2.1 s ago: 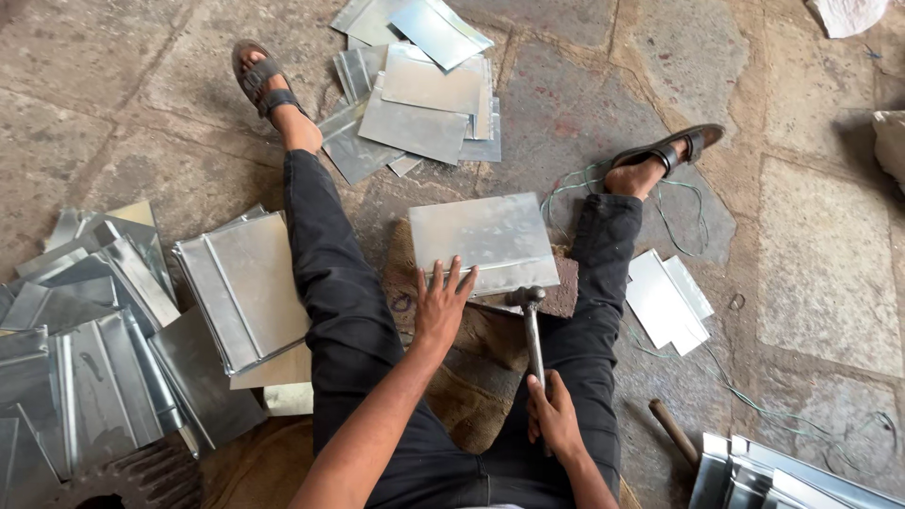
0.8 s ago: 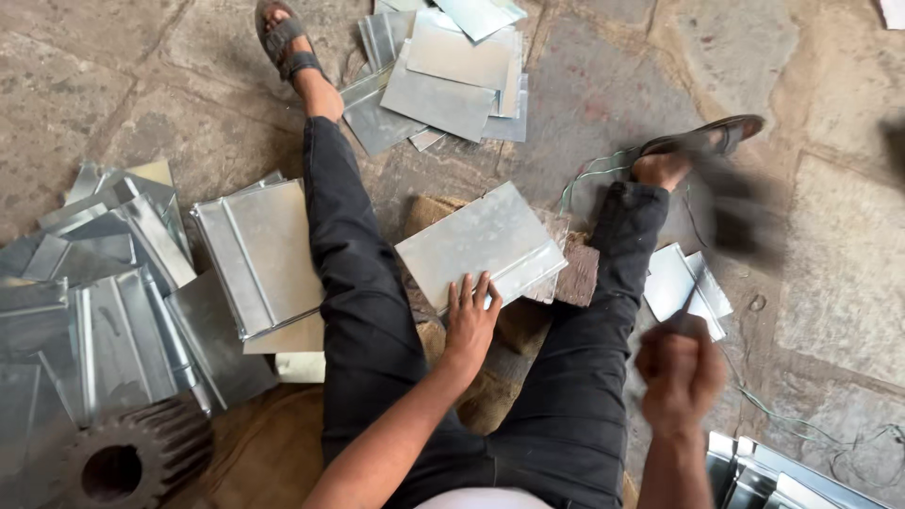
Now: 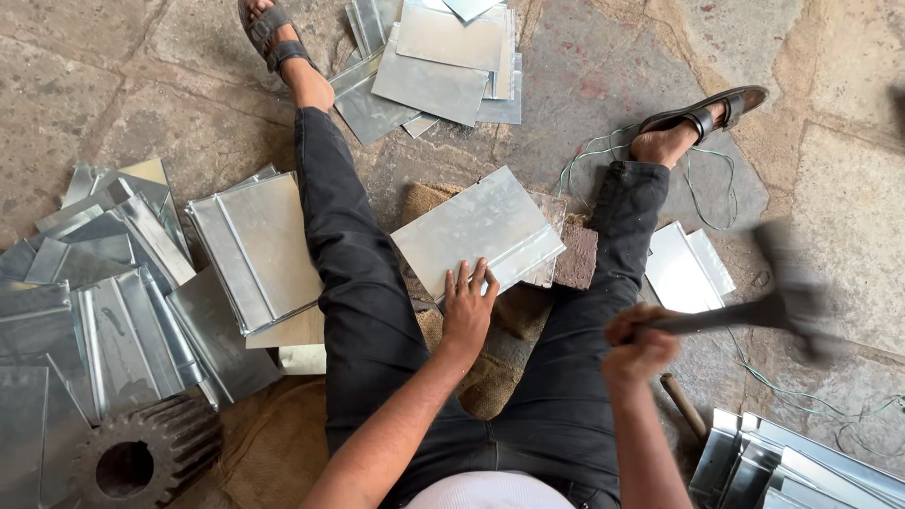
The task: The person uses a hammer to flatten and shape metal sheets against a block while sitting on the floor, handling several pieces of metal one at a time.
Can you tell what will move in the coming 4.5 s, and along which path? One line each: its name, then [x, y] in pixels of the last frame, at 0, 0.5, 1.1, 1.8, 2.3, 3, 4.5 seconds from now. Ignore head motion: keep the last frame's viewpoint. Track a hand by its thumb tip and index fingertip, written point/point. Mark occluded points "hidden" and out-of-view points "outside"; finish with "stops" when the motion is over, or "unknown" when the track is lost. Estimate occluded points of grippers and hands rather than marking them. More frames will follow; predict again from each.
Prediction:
ball-peen hammer with metal handle: [742, 311] [733, 276] [642, 249] [610, 255] [768, 288] [583, 301] [689, 327]
ridged silver metal sheet: [478, 238] [479, 242] [475, 237] [477, 229] [475, 235] [508, 228] [508, 195]
left hand: [472, 309]/[487, 272] [473, 303]/[488, 274] [469, 304]/[485, 271] [473, 300]/[488, 267] [479, 303]/[490, 270] [516, 257]/[502, 215] [495, 200]/[450, 203]
right hand: [656, 334]/[627, 320] [650, 312]/[626, 319] [615, 291]/[613, 299] [590, 301]/[593, 310] [658, 312]/[634, 300] [568, 339]/[572, 352] [641, 322]/[630, 320]

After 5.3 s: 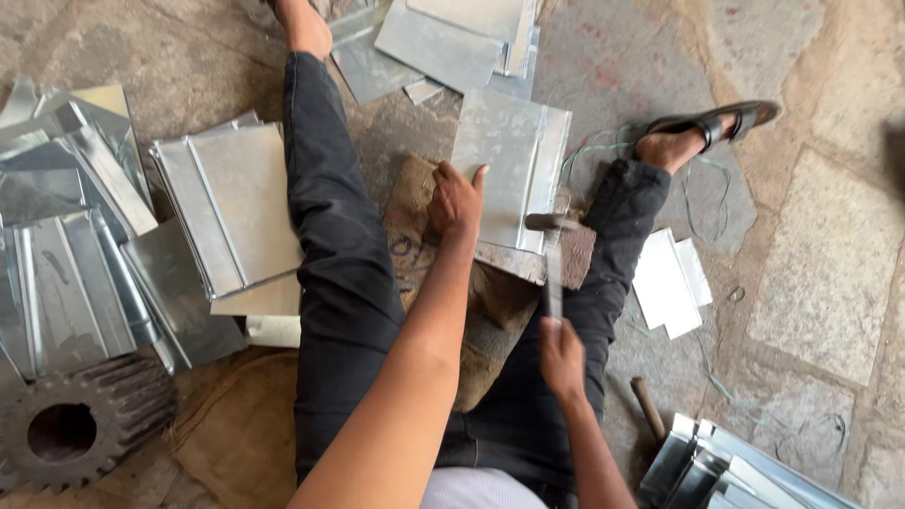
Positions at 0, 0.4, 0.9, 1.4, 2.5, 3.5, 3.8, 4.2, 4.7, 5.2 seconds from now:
ball-peen hammer with metal handle: [554, 279] [855, 413] [717, 256] [607, 286] [559, 266] [539, 291] [569, 306] [575, 307] [572, 300] [589, 298]
ridged silver metal sheet: [509, 170] [504, 171] [507, 169] [509, 175] [501, 166] [508, 163] [495, 179] [465, 218] [473, 239] [473, 238]
left hand: [486, 166]/[448, 172] [480, 167]/[444, 174] [480, 163]/[446, 171] [477, 161]/[445, 167] [470, 157]/[440, 163] [469, 160]/[440, 166] [464, 179]/[434, 184] [440, 247]/[417, 246] [465, 264]/[407, 233] [463, 259]/[405, 228]
right hand: [568, 325]/[557, 331] [788, 399]/[759, 366] [671, 347]/[660, 344] [601, 337]/[590, 354] [564, 306]/[558, 326] [550, 329]/[548, 342] [571, 340]/[553, 356] [574, 342]/[555, 357] [557, 337]/[553, 352] [579, 347]/[566, 355]

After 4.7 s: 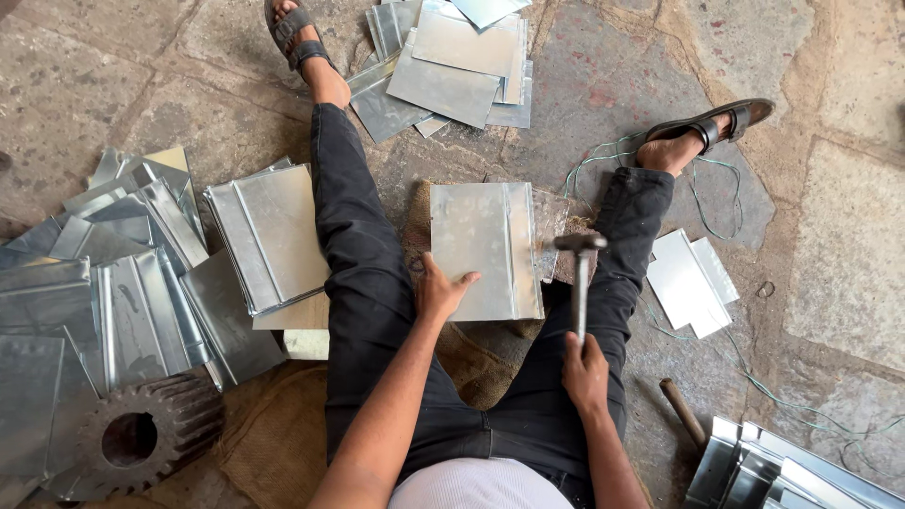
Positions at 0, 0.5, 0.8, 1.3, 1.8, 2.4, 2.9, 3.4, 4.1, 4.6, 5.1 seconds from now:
ball-peen hammer with metal handle: [581, 297] [593, 290] [614, 281] [589, 266] [544, 252] [578, 235] [524, 268] [542, 282] [577, 288] [575, 295] [580, 297]
ridged silver metal sheet: [485, 252] [484, 251] [482, 246] [479, 242] [477, 243] [473, 200] [472, 197] [470, 204] [480, 233] [492, 138] [478, 259]
left hand: [479, 275]/[427, 252] [477, 271]/[425, 249] [476, 266]/[421, 244] [471, 263]/[421, 244] [468, 258]/[415, 241] [463, 221]/[414, 211] [465, 218]/[414, 208] [462, 225]/[414, 215] [436, 244]/[428, 241] [423, 181]/[433, 185] [440, 266]/[431, 256]
right hand: [571, 333]/[569, 350] [588, 337]/[578, 348] [588, 325]/[579, 328] [569, 308]/[560, 317] [559, 280]/[557, 288] [565, 281]/[558, 296] [538, 298]/[538, 316] [552, 314]/[547, 332] [563, 318]/[554, 325] [560, 322]/[556, 334] [563, 324]/[562, 338]

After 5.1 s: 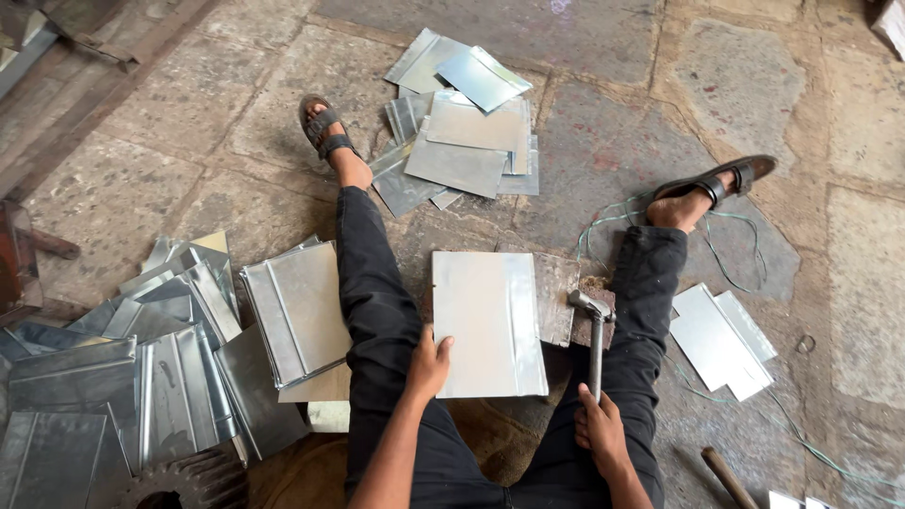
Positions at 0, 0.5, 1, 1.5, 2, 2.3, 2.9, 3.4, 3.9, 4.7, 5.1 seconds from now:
ridged silver metal sheet: [488, 324] [489, 97] [453, 116] stops
ridged silver metal sheet: [298, 312] [298, 312] [298, 312] [298, 312] [298, 312] [298, 312] [302, 319] [258, 335] [427, 303] [505, 288] [512, 279]
left hand: [452, 333]/[445, 324] [468, 167]/[468, 167] [287, 349]/[272, 348] [277, 365]/[274, 364] [343, 363]/[323, 344] [349, 346]/[356, 322] [347, 357]/[358, 328] [225, 352]/[227, 359] [321, 316]/[337, 310] [466, 297]/[447, 308] [470, 281]/[455, 288]
right hand: [582, 386]/[583, 401] [591, 385]/[593, 398] [582, 386]/[590, 397] [582, 382]/[590, 393] [586, 376]/[593, 389] [576, 387]/[579, 394] [582, 394]/[583, 398] [582, 392]/[583, 399] [583, 393]/[585, 404] [587, 383]/[586, 390] [597, 383]/[574, 382]

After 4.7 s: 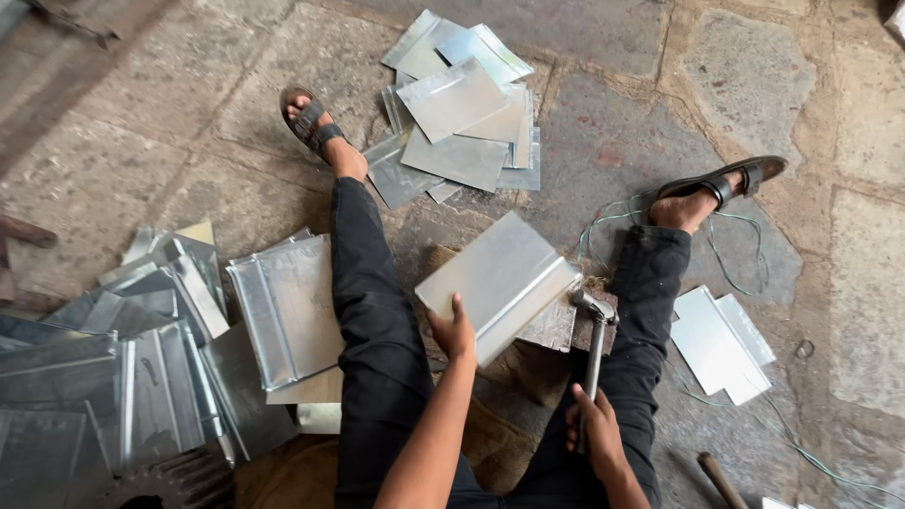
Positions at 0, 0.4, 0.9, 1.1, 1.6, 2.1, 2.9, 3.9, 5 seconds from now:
ball-peen hammer with metal handle: [594, 358] [588, 368] [597, 368] [596, 373] [603, 371] [559, 366] [615, 349] [874, 435] [602, 334]
ridged silver metal sheet: [498, 287] [505, 277] [516, 271] [511, 277] [514, 248] [519, 245] [524, 242] [527, 242] [524, 251]
left hand: [457, 294]/[437, 305] [462, 278]/[446, 284] [419, 281]/[433, 284] [452, 274]/[441, 279] [465, 255]/[451, 266] [474, 247]/[454, 258] [479, 245]/[458, 255] [480, 249]/[472, 261] [475, 252]/[466, 263]
right hand: [578, 387]/[577, 394] [589, 387]/[565, 385] [598, 379]/[572, 380] [594, 390]/[569, 393] [587, 394]/[588, 410] [562, 401]/[562, 420] [622, 402]/[615, 420] [722, 382]/[697, 376] [610, 378]/[604, 395]

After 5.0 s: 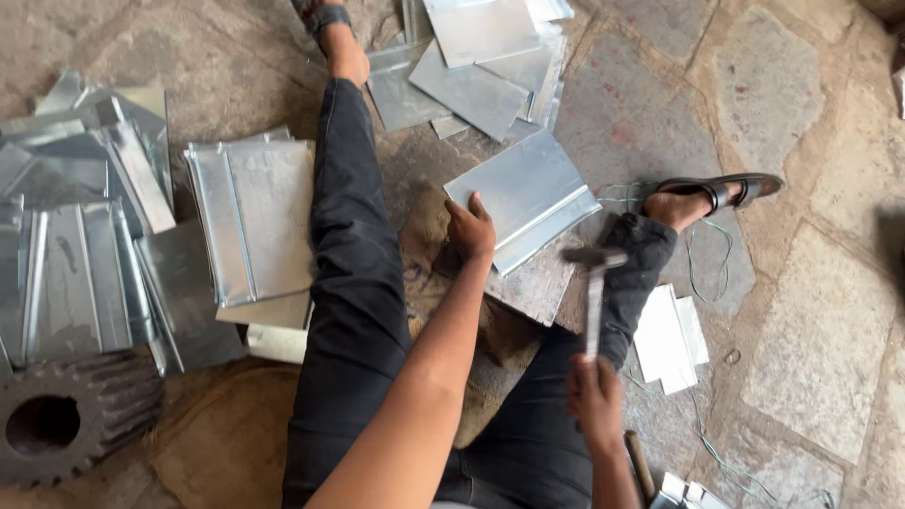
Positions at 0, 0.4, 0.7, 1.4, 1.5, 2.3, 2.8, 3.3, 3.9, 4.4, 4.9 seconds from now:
ball-peen hammer with metal handle: [594, 311] [877, 475] [563, 310] [741, 375] [561, 303] [558, 318] [864, 488] [833, 326] [615, 302] [751, 410] outside
ridged silver metal sheet: [522, 201] [517, 206] [516, 201] [516, 203] [511, 200] [509, 208] [507, 216] [508, 226] [501, 225] stops
left hand: [474, 190]/[458, 200] [469, 199]/[451, 210] [479, 198]/[451, 205] [484, 204]/[445, 210] [484, 202]/[442, 205] [479, 206]/[438, 208] [470, 218]/[433, 224] [471, 222]/[434, 223] [463, 229]/[427, 223] [458, 231]/[427, 236] [457, 228]/[421, 228]
right hand: [592, 356]/[580, 369] [861, 455]/[820, 431] [576, 362]/[561, 370] [634, 370]/[625, 370] [585, 367]/[578, 374] [577, 357]/[563, 371] [756, 397]/[733, 378] [751, 404]/[727, 392] [608, 359]/[593, 373] [625, 366]/[624, 369] outside/[855, 442]

